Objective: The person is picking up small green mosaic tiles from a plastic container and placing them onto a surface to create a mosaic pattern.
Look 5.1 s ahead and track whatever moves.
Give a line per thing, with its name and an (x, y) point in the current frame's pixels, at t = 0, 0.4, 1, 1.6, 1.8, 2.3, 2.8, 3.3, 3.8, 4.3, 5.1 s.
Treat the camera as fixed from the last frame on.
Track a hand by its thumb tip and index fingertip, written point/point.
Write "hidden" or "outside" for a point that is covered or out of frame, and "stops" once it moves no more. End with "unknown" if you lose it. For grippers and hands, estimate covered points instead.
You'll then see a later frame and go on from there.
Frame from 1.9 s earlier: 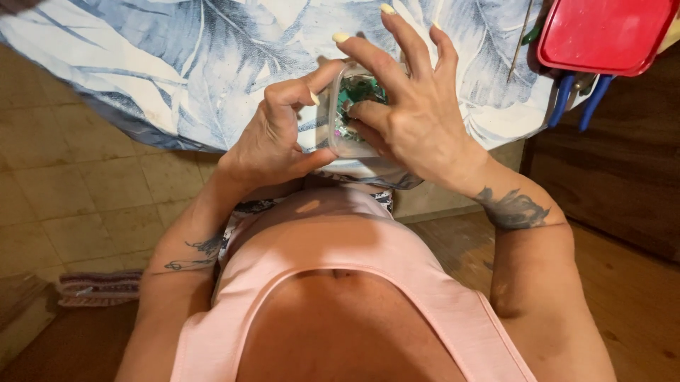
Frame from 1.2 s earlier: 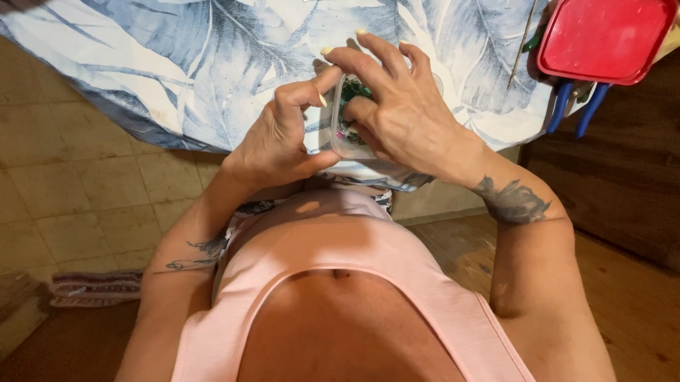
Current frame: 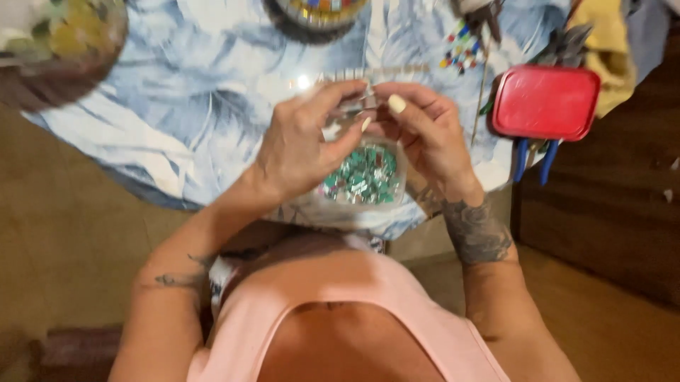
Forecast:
clear plastic container of green mosaic tiles: (359, 175) (359, 175) (353, 169) (327, 173) (326, 173) (331, 170) (350, 164) (350, 164) (352, 159) (336, 171) (321, 163)
small mirror mosaic tile: (369, 102) (380, 160) hidden hidden hidden hidden hidden hidden hidden hidden hidden
small mirror mosaic tile: hidden hidden hidden hidden hidden hidden (352, 137) (366, 137) hidden hidden hidden
left hand: (360, 123)/(362, 86) (296, 129)/(313, 108) (300, 183)/(310, 137) (282, 190)/(283, 158) (275, 189)/(274, 157) (283, 189)/(284, 165) (344, 150)/(350, 126) (334, 158)/(336, 151) (305, 162)/(310, 140) (331, 226)/(289, 128) (325, 215)/(296, 130)
right hand: (393, 107)/(379, 91) (391, 163)/(397, 160) (401, 169)/(396, 168) (314, 157)/(320, 164) (323, 158)/(318, 166) (330, 172)/(325, 164) (358, 132)/(348, 130) (410, 132)/(392, 130) (416, 158)/(416, 147) (375, 129)/(363, 118) (325, 157)/(321, 138)

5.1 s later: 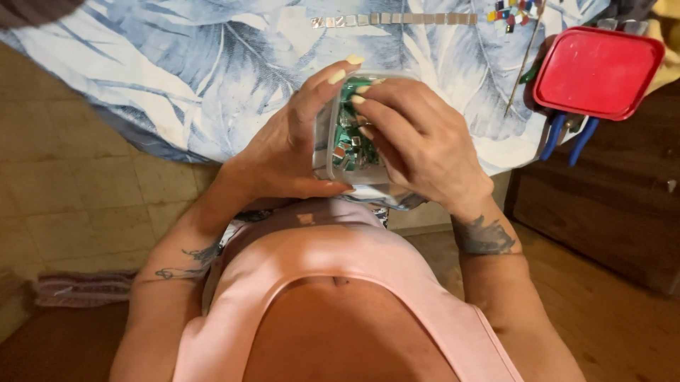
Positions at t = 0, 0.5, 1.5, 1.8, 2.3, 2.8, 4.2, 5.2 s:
clear plastic container of green mosaic tiles: (367, 129) (364, 117) stops
left hand: (354, 187)/(336, 86) (358, 176)/(337, 78) (358, 179)/(338, 86) (353, 178)/(346, 89) (348, 183)/(344, 97) (343, 184)/(342, 97) (360, 176)/(347, 97) (343, 160)/(337, 73)
right hand: (363, 122)/(361, 98) (358, 157)/(349, 135) (364, 122)/(368, 104) (373, 141)/(368, 129) (371, 114)/(388, 89) (380, 133)/(378, 116) (383, 95)/(387, 89) (380, 98)/(382, 87)

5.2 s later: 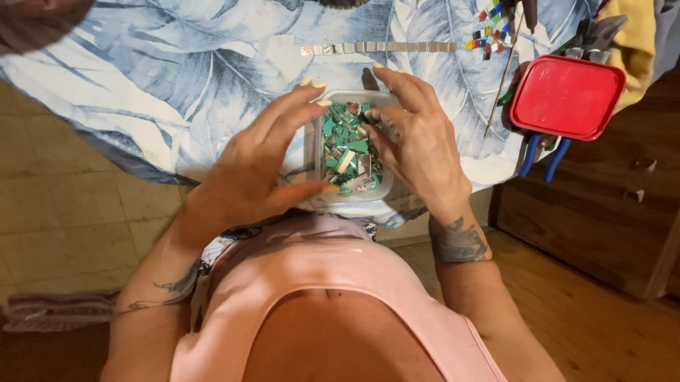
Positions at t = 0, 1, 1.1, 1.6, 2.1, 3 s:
small mirror mosaic tile: hidden hidden hidden (360, 129) (365, 142) (400, 142)
left hand: (333, 188)/(327, 108) (341, 161)/(339, 124) (336, 160)/(336, 122) (336, 153)/(341, 118) (352, 135)/(359, 126) (403, 161)/(394, 144)
right hand: (367, 125)/(369, 115) (358, 121)/(365, 123) (359, 123)/(363, 123) (371, 135)/(364, 134) (380, 146)/(370, 147) (406, 150)/(402, 148)

